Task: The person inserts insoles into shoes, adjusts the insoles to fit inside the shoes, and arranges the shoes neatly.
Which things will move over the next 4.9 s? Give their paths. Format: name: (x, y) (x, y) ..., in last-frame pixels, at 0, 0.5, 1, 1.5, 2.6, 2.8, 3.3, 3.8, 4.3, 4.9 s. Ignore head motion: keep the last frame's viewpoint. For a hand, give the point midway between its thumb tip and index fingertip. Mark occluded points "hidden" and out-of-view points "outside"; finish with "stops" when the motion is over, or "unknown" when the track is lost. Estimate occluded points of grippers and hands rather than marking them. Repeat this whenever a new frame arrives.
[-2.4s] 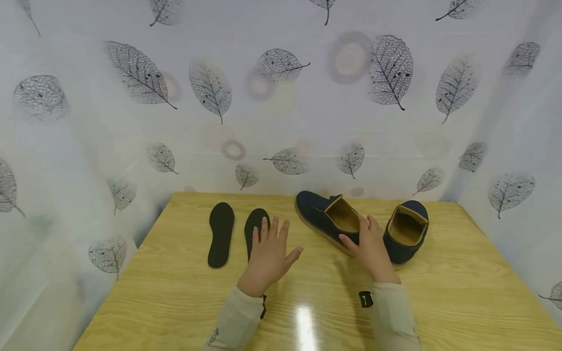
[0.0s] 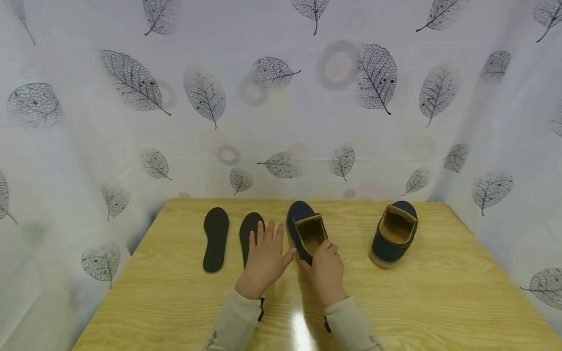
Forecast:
navy slip-on shoe: (306, 234) (301, 240) (299, 245) (297, 247) (293, 251) stops
black insole: (249, 238) (249, 238) (249, 238) (249, 238) (249, 238) (254, 244) (253, 239) (256, 239) (257, 242) (278, 211)
left hand: (288, 237) (289, 238) (285, 238) (284, 244) (250, 249) (252, 254) (256, 250) (255, 251) (250, 240) (274, 229)
right hand: (314, 256) (302, 264) (301, 262) (315, 246) (302, 228) (301, 230) (302, 232) (301, 232) (302, 232) (287, 230)

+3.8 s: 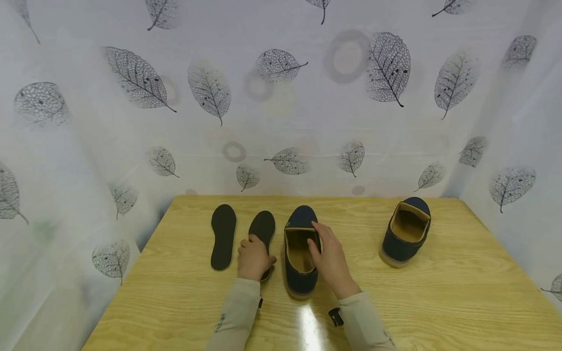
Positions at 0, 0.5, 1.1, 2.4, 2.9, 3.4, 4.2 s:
black insole: (263, 240) (263, 244) (284, 214) (310, 246) (311, 240) (333, 244) (336, 305)
left hand: (262, 249) (256, 238) (280, 228) (300, 234) (302, 236) (284, 229) unknown
right hand: (309, 231) (309, 231) (294, 229) (326, 232) (311, 237) (329, 246) (318, 283)

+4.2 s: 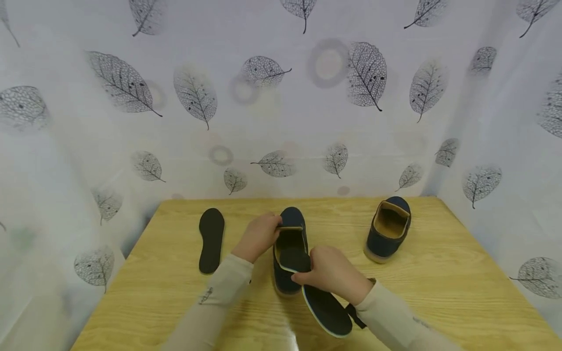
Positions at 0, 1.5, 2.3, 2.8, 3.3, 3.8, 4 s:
black insole: (313, 288) (290, 260) (289, 255) (288, 250) (289, 255) (289, 251) (289, 249)
right hand: (303, 278) (284, 286) (291, 273) (289, 264) (290, 280) (292, 268) (290, 266)

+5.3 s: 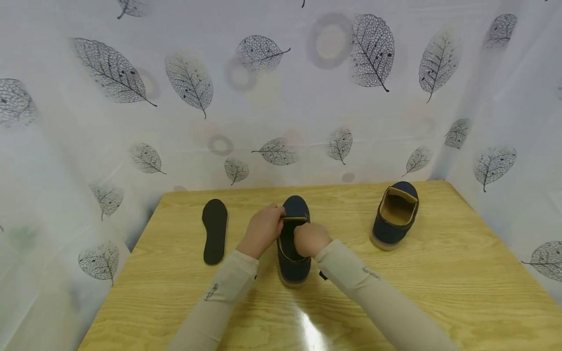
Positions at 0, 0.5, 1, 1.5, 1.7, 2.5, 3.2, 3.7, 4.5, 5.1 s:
navy slip-on shoe: (395, 215) (395, 215) (395, 215) (395, 215) (395, 215) (396, 206) (396, 209) (395, 211) (373, 220) (354, 226)
right hand: (301, 245) (303, 248) (300, 246) (314, 241) (319, 238) (379, 217) (397, 217) (396, 222) (371, 238) (354, 245)

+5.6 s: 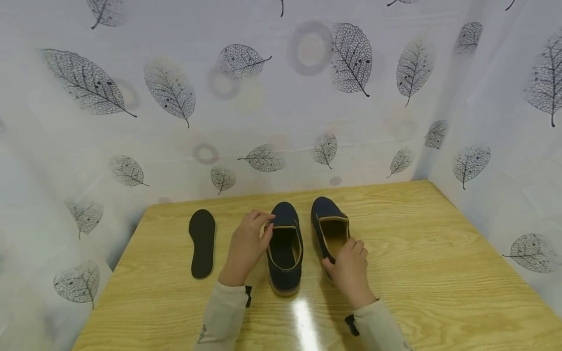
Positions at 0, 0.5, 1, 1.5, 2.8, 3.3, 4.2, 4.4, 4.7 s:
black insole: (203, 243) (203, 243) (203, 243) (202, 238) (233, 210) (301, 196) (351, 204) (349, 205) (339, 204)
left hand: (274, 223) (269, 220) (229, 223) (204, 252) (228, 228) (283, 225) (319, 236) (321, 238) (292, 224)
right hand: (336, 252) (333, 254) (333, 256) (332, 235) (313, 237) (314, 223) (324, 216) (327, 215) (333, 217)

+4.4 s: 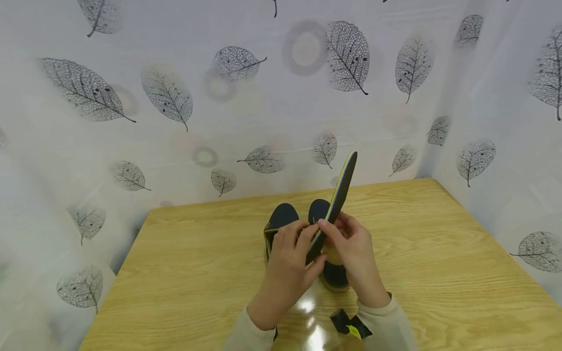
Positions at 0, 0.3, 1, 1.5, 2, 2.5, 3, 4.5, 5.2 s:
black insole: (335, 207) (326, 206) (308, 241) (324, 247) (331, 246) (366, 272) (366, 297) (336, 258) (339, 262)
left hand: (319, 240) (288, 226) (299, 237) (311, 240) (324, 235) (303, 225) (320, 232) stops
right hand: (325, 216) (331, 218) (320, 239) (322, 238) (336, 241) (361, 251) (358, 271) (328, 248) (339, 287)

